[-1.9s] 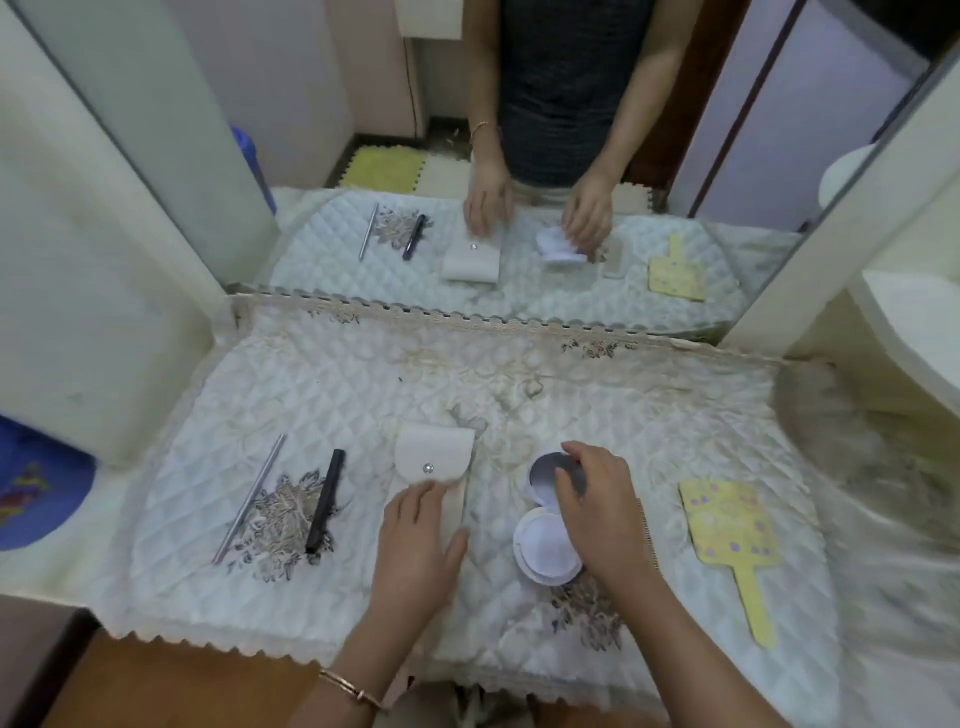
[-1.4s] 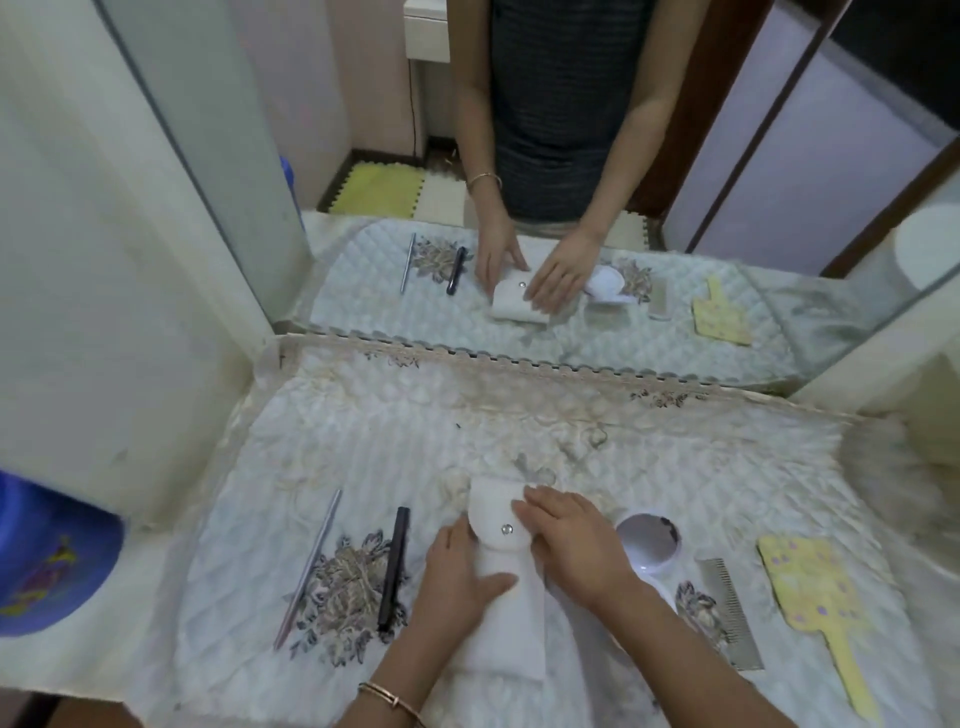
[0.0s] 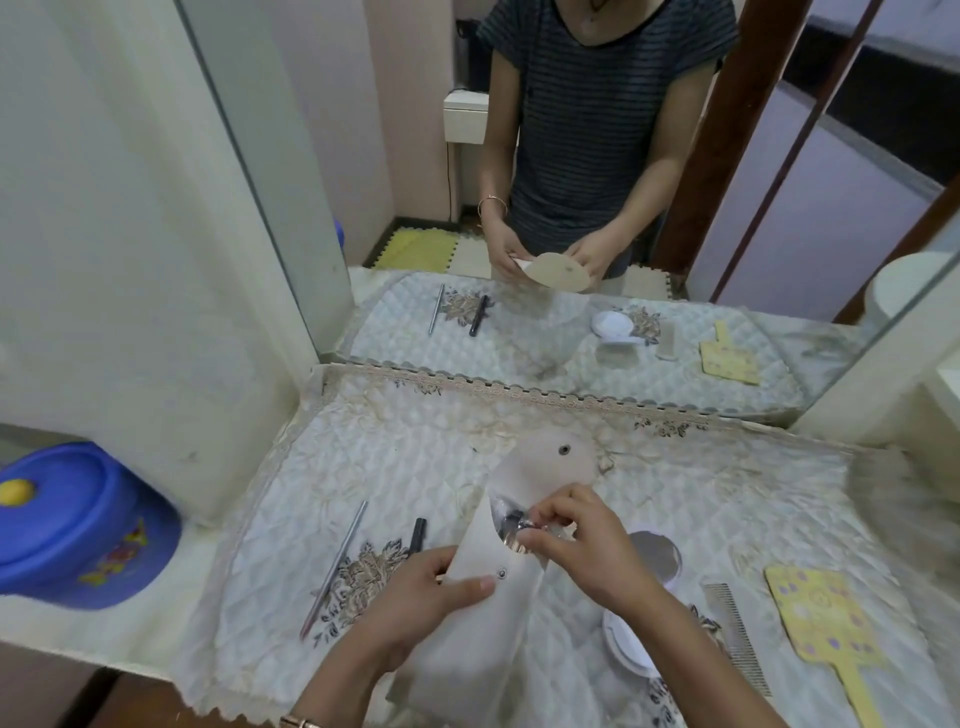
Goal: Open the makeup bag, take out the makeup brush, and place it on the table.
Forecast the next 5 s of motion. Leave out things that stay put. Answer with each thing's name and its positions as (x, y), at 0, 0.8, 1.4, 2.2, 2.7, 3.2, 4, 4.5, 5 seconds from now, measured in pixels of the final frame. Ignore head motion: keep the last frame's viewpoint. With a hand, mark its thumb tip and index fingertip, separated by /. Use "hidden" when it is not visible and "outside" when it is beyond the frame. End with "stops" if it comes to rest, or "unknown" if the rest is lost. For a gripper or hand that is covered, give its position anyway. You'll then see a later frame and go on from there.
white makeup pouch: (483, 600) (420, 582) (460, 623) (347, 608) (426, 630) (482, 632) (505, 630) (507, 618) (507, 612)
silver fan brush: hidden hidden hidden (476, 552) (481, 540) (485, 529) stops
slim silver makeup brush: (518, 531) (561, 602) (525, 566) stops
silver makeup brush with gold ferrule: (530, 527) (571, 602) (582, 594) stops
black eyebrow pencil: (417, 537) (417, 537) (417, 537) (417, 537) (417, 537) (417, 537) (417, 537) (409, 554) (372, 553)
left hand: (499, 588)/(498, 574) (425, 560)/(430, 559) (478, 604)/(480, 595) (345, 572)/(351, 574) (431, 569)/(439, 565) (487, 570)/(499, 567) (477, 596)/(477, 564) (420, 559)/(408, 542) (378, 571)/(386, 560)
right hand: (513, 535)/(526, 529) (560, 525)/(559, 519) (483, 544)/(489, 544) (499, 494)/(509, 467) (438, 543)/(427, 537) (483, 563)/(489, 556) (507, 579)/(532, 548) (484, 562)/(498, 529) (446, 499)/(449, 497)

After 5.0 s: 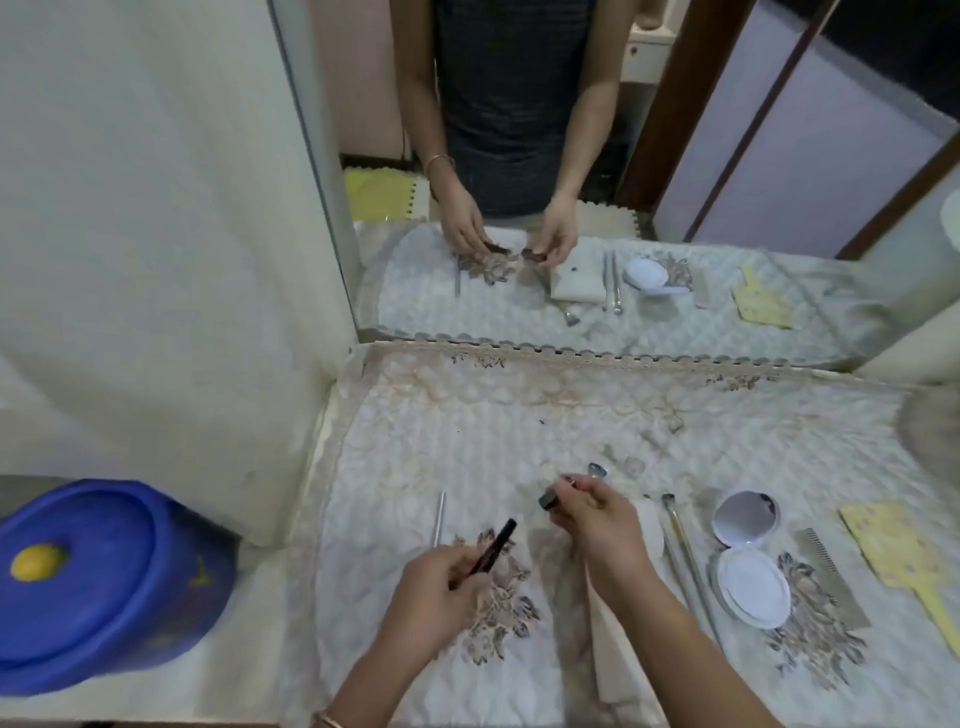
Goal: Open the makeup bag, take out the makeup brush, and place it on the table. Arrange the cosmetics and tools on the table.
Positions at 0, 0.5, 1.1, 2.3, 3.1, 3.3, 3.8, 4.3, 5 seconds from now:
black pencil cap: (555, 495) (519, 555) (511, 556) stops
silver cosmetic pencil: (438, 525) (438, 525) (449, 542) (439, 583) (436, 572) stops
gray comb: (833, 576) (833, 576) (833, 576) (833, 576) (843, 572) (821, 566) (800, 580) (800, 578) (809, 580)
yellow hand mirror: (895, 555) (895, 555) (895, 555) (895, 555) (895, 555) (895, 555) (895, 555) (888, 554) (841, 564)
left hand: (492, 571)/(498, 559) (506, 555)/(489, 549) (455, 544)/(447, 554) (432, 554)/(434, 558) (723, 625)/(687, 584) (774, 623)/(715, 576) (774, 629)/(722, 567) (831, 648)/(775, 612) (818, 649)/(767, 602)
right hand: (552, 486)/(552, 482) (510, 538)/(517, 525) (492, 520)/(489, 516) (486, 547)/(495, 555) (849, 621)/(856, 580) (829, 610)/(830, 560) (811, 620)/(794, 588) (919, 589)/(904, 552) (890, 614)/(866, 561)

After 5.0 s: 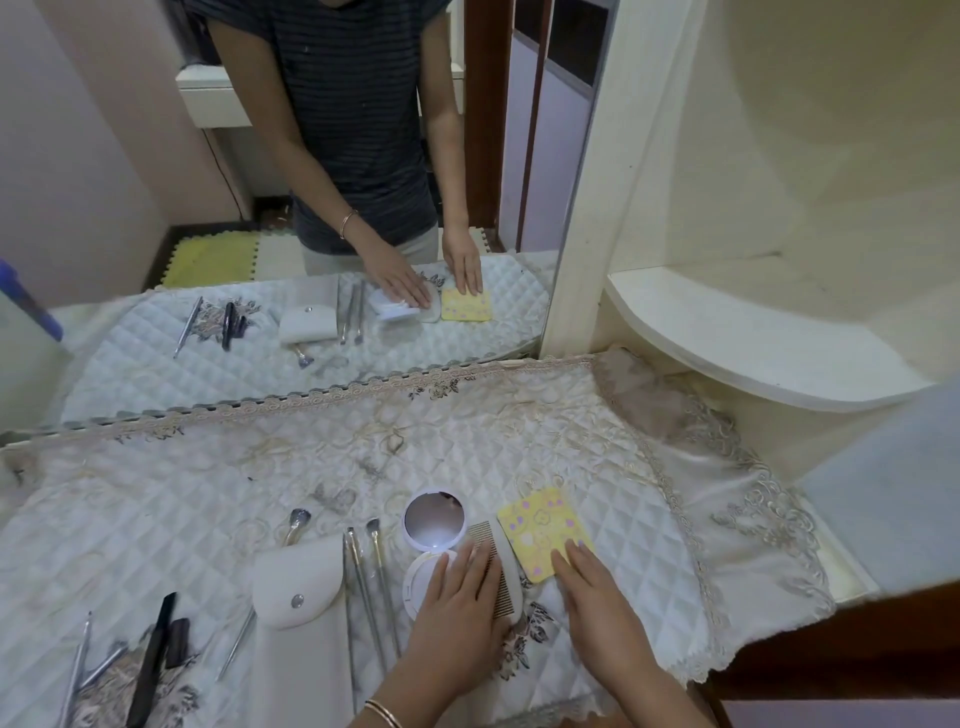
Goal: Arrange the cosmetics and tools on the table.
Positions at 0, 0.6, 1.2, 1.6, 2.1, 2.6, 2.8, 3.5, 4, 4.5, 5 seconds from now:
white makeup pouch: (300, 641) (300, 641) (307, 650) (313, 648) (94, 644) (212, 643) (251, 635) (278, 627) (306, 632) stops
silver fan brush: (252, 612) (252, 612) (252, 612) (252, 612) (249, 582) (302, 600) (316, 597) (324, 612) (358, 618) (346, 571) (334, 603)
slim silver makeup brush: (367, 605) (367, 605) (367, 605) (367, 605) (367, 605) (367, 605) (367, 605) (354, 571) (375, 599) hidden hidden
silver makeup brush with gold ferrule: (387, 597) (387, 597) (387, 597) (387, 597) (387, 597) (387, 597) (387, 597) (374, 559) (393, 565) (404, 628) (404, 628)
left hand: (504, 639)/(485, 600) (463, 616)/(455, 556) (335, 652)/(255, 610) (330, 646)/(270, 600) (96, 631)/(84, 618) (199, 624)/(205, 593) (244, 622)/(232, 572) (291, 625)/(261, 550) (342, 630)/(325, 574) (383, 646)/(376, 592) (392, 656)/(374, 605)
right hand: (574, 579)/(555, 533) (530, 601)/(525, 577) (373, 636)/(380, 624) (374, 624)/(376, 612) (238, 594)/(249, 588) (320, 611)/(319, 597) (340, 621)/(337, 600) (354, 631)/(363, 598) (381, 708)/(384, 623) (420, 617)/(443, 546) (480, 580)/(498, 547)

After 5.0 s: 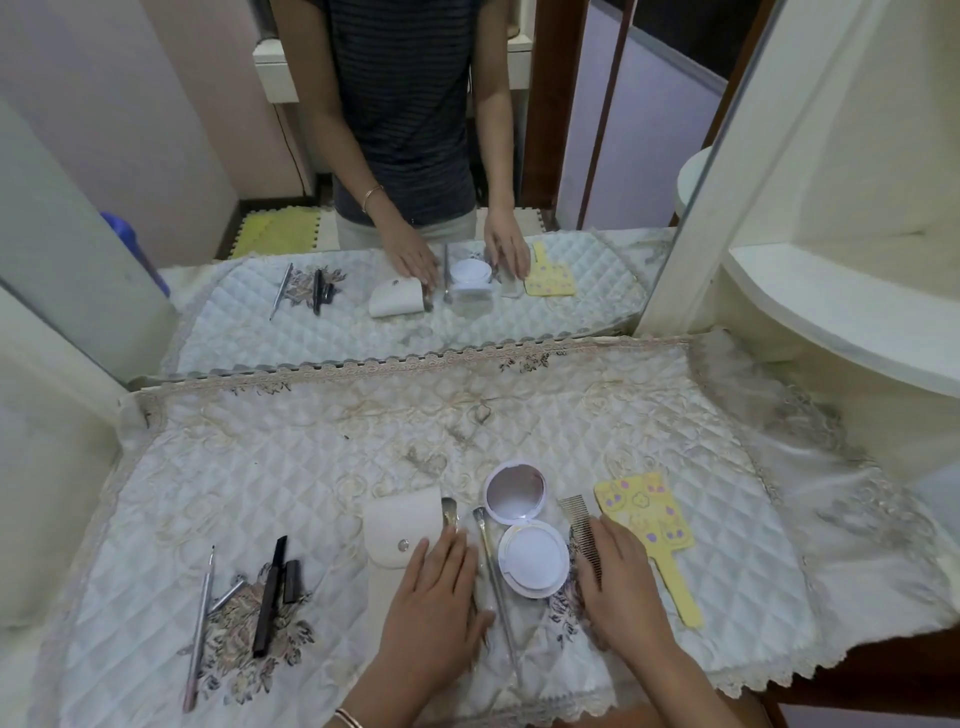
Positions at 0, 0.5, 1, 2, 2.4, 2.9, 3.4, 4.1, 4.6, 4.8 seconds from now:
silver makeup brush with gold ferrule: (499, 593) (499, 593) (499, 593) (492, 559) (493, 569) (482, 577) stops
black eyebrow pencil: (270, 596) (270, 596) (270, 596) (270, 596) (270, 596) (270, 596) (266, 595) (321, 585) stops
black pencil cap: (293, 581) (293, 581) (293, 581) (293, 581) (293, 581) (293, 581) (294, 586) (353, 579) stops
small silver pencil cap: (226, 596) (226, 596) (226, 596) (226, 596) (226, 596) (226, 596) (226, 596) (226, 596) (243, 606) (254, 594)
left hand: (489, 616)/(465, 567) (480, 608)/(465, 568) (478, 608)/(467, 573) (457, 642)/(453, 580) (469, 658)/(453, 587) (412, 626)/(402, 578) (261, 585)/(273, 568) (290, 584)/(294, 580) (193, 619)/(180, 638) (206, 615)/(198, 630)
right hand: (581, 551)/(589, 522) (620, 539)/(624, 511) (587, 560)/(587, 532) (474, 608)/(480, 571) (498, 617)/(492, 585) (447, 591)/(440, 572) (294, 608)/(279, 573) (328, 619)/(325, 566) (246, 660)/(232, 626) (257, 646)/(245, 623)

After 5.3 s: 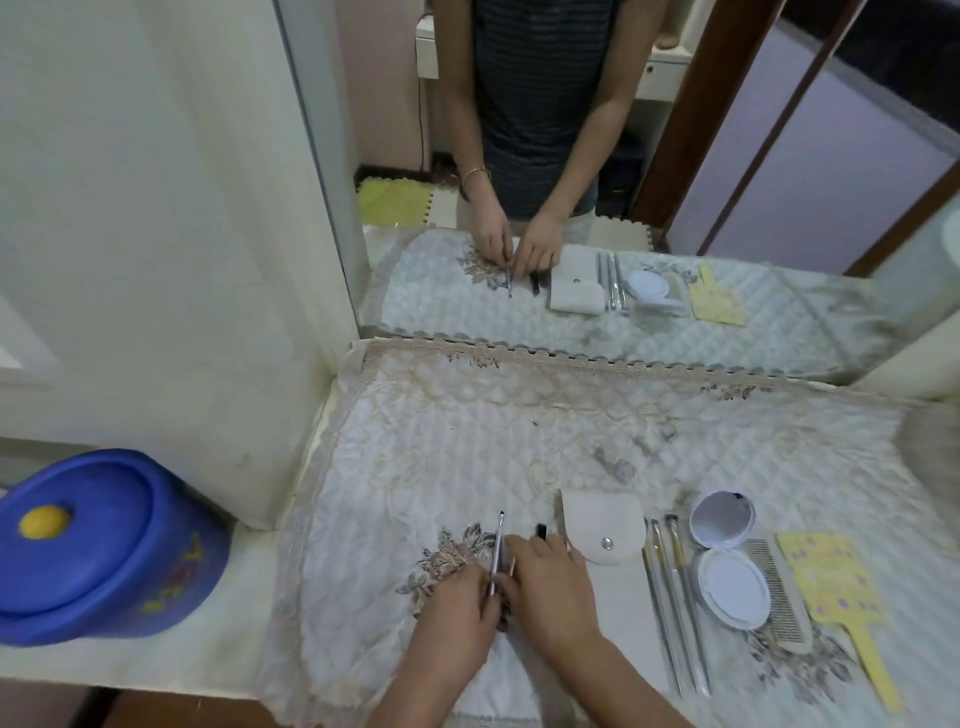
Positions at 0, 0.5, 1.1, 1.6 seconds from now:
silver cosmetic pencil: (494, 570) (511, 580) (524, 568) (523, 575)
left hand: (496, 581)/(491, 577) (518, 582)/(514, 559) (533, 579)/(525, 554) (649, 675)/(608, 564)
right hand: (490, 591)/(507, 582) (545, 570)/(536, 538) (599, 590)/(612, 557) (706, 607)/(732, 565)

